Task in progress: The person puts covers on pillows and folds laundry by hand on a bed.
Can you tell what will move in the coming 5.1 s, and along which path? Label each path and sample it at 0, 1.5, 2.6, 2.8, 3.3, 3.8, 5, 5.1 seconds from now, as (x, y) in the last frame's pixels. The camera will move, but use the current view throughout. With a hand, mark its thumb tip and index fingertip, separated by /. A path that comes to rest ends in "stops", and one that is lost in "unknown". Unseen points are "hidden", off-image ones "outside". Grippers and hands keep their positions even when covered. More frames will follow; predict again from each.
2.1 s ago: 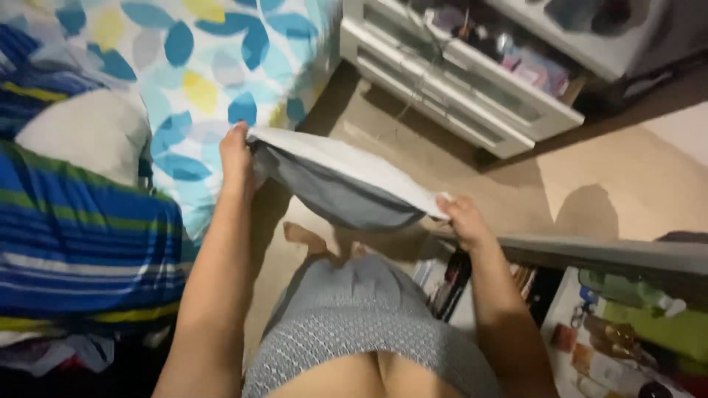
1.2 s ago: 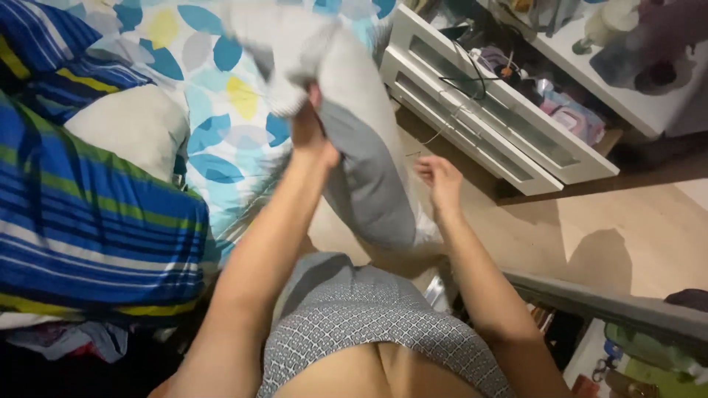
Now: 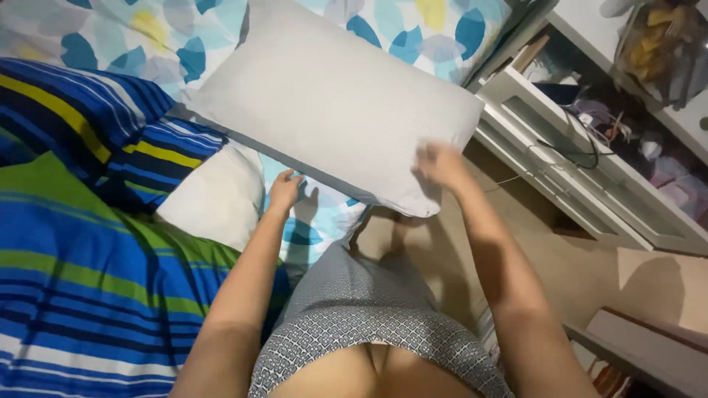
white and grey pillow: (337, 111) (335, 102) (322, 104) stops
left hand: (300, 176)/(293, 171) (344, 171)/(346, 170) (291, 203)/(295, 202) (291, 199)/(294, 198) (293, 193)/(297, 194) (292, 212)/(297, 214) (286, 208)/(290, 206) (286, 203)/(291, 203)
right hand: (416, 158)/(422, 142) (459, 91)/(459, 68) (300, 119)/(283, 84) (382, 67)/(387, 48) outside (214, 126)/(185, 100) (218, 138)/(210, 127) (198, 194)/(175, 194)

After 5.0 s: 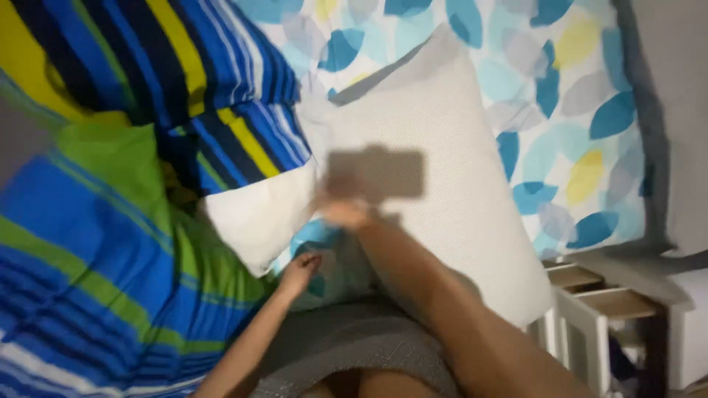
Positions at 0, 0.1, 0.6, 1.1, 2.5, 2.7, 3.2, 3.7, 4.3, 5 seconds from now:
white and grey pillow: (426, 182) (426, 182) (426, 182) (418, 196) (459, 232) (459, 232) (482, 259) (471, 278) (418, 267) (401, 277)
left hand: (314, 257)/(318, 254) (317, 250)/(321, 249) (356, 248)/(356, 247) (355, 229)/(365, 241) (363, 258)/(368, 258) (366, 271)/(368, 271) (418, 321)/(418, 312) (412, 325)/(414, 320) (354, 307)/(353, 294) (363, 286)/(364, 278)
right hand: (310, 190)/(311, 171) (257, 269)/(236, 249) (455, 106)/(463, 85) (506, 242)/(518, 243) unknown

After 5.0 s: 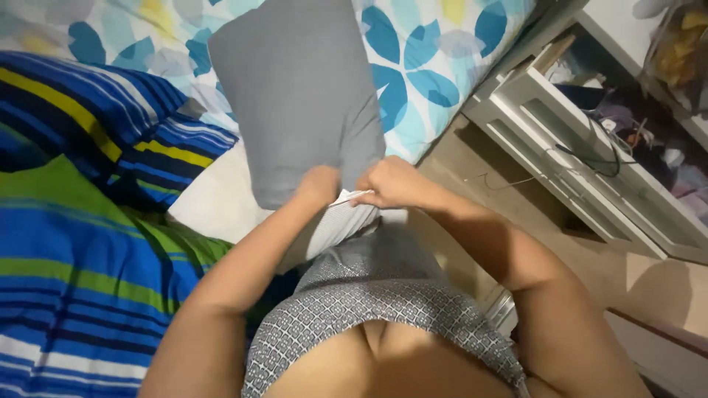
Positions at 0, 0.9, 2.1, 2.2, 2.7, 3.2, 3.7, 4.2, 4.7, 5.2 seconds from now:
white and grey pillow: (304, 116) (315, 117) (311, 108) (312, 107) (306, 90) (310, 97) (313, 61) (315, 62) (321, 68) (324, 84)
left hand: (334, 186)/(332, 182) (292, 181)/(294, 190) (282, 197)/(274, 207) (277, 199)/(272, 205) (262, 177)/(256, 178) (275, 180)/(273, 195) (296, 145)/(287, 155) (295, 143)/(290, 157) (299, 156)/(302, 182) (297, 154)/(304, 174)
right hand: (353, 205)/(369, 194) (374, 162)/(381, 149) (383, 158)/(396, 152) (378, 155)/(388, 154) (287, 138)/(285, 126) (326, 116)/(325, 95) (234, 51)/outside (381, 46)/(394, 29) (243, 15)/outside (412, 99)/(412, 102)

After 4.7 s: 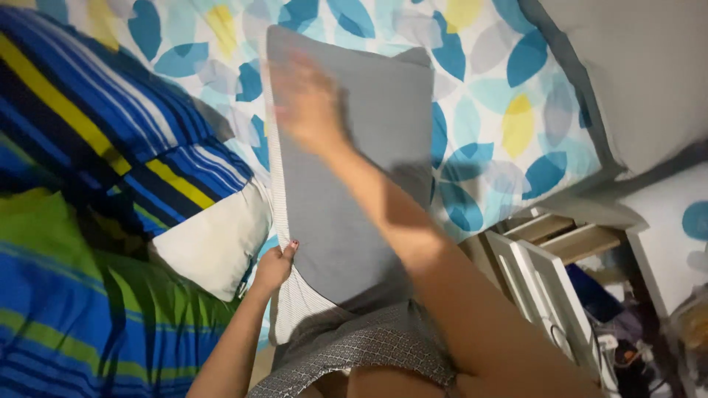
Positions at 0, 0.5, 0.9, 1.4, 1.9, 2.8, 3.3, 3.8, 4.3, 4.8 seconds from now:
white and grey pillow: (348, 177) (349, 183) (312, 219) (404, 209) (396, 208) (392, 208) (405, 192) (672, 43) outside outside
left hand: (294, 242)/(288, 263) (292, 242)/(293, 257) (300, 253)/(279, 272) (338, 261)/(327, 235) (317, 296)/(300, 303) (290, 290)/(279, 294) (301, 252)/(325, 241) (493, 147)/(518, 143) (549, 134)/(548, 119) (347, 201)/(351, 191)
right hand: (286, 117)/(280, 76) (434, 218)/(434, 215) (386, 223)/(380, 217) (468, 302)/(452, 295) (436, 300)/(447, 290) (420, 322)/(416, 315) (427, 299)/(435, 274) outside (697, 90)/outside (432, 136)/(435, 90)

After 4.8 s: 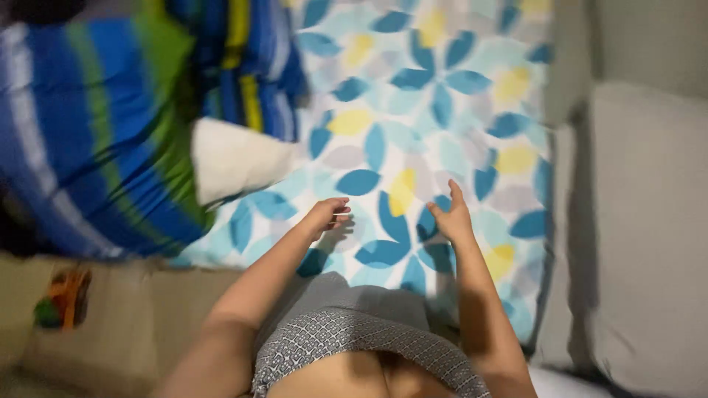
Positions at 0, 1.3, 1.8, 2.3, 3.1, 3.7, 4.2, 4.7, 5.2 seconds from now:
blue, green and yellow striped pillow: (100, 133) outside (64, 177) (181, 189) (180, 143) (159, 142) (129, 199) stops
grey pillow with loose white-backed cover: hidden outside outside outside outside outside outside (101, 201) (205, 196)
left hand: (341, 204)/(348, 202) (117, 192)/(89, 186) (131, 207)/(137, 208) (197, 256)/(209, 248) (79, 128)/(90, 131) (60, 27)/(84, 26) (131, 102)/(142, 106) (235, 167)/(245, 156) (211, 185)/(200, 190)
right hand: (429, 206)/(453, 181) (199, 172)/(214, 157) (137, 136)/(170, 92) (268, 205)/(293, 201) (249, 186)/(253, 188) (243, 202)/(270, 178) (266, 209)/(282, 200) (352, 295)/(350, 292) (356, 248)/(373, 246)

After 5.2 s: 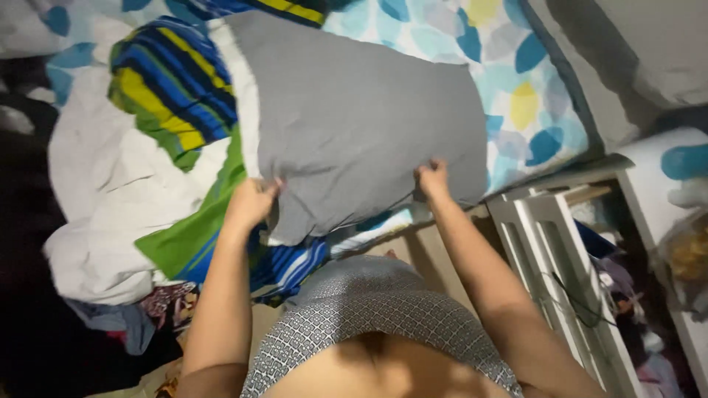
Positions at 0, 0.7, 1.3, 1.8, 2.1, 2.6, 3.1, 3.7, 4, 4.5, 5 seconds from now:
grey pillow with loose white-backed cover: (354, 127) (116, 124) (252, 104) (401, 46) (438, 33) (446, 53) (408, 76) (370, 101) (339, 163) (274, 201) (287, 208)
left hand: (281, 180)/(270, 196) (178, 164)/(183, 181) (269, 129)/(241, 99) (295, 76)/(276, 57) (296, 70)/(276, 62) (275, 43)/(270, 34) (233, 66)/(229, 73) (222, 127)/(225, 125) (250, 186)/(250, 163) (206, 171)/(222, 155) (204, 143)/(211, 140)
right hand: (419, 167)/(430, 157) (316, 162)/(326, 134) (329, 138)/(346, 107) (362, 80)/(393, 53) (375, 132)/(381, 111) (353, 56)/(373, 19) (455, 172)/(455, 164) (400, 170)/(404, 158) (405, 161)/(407, 154) (404, 226)/(411, 220) (218, 182)/(226, 152)

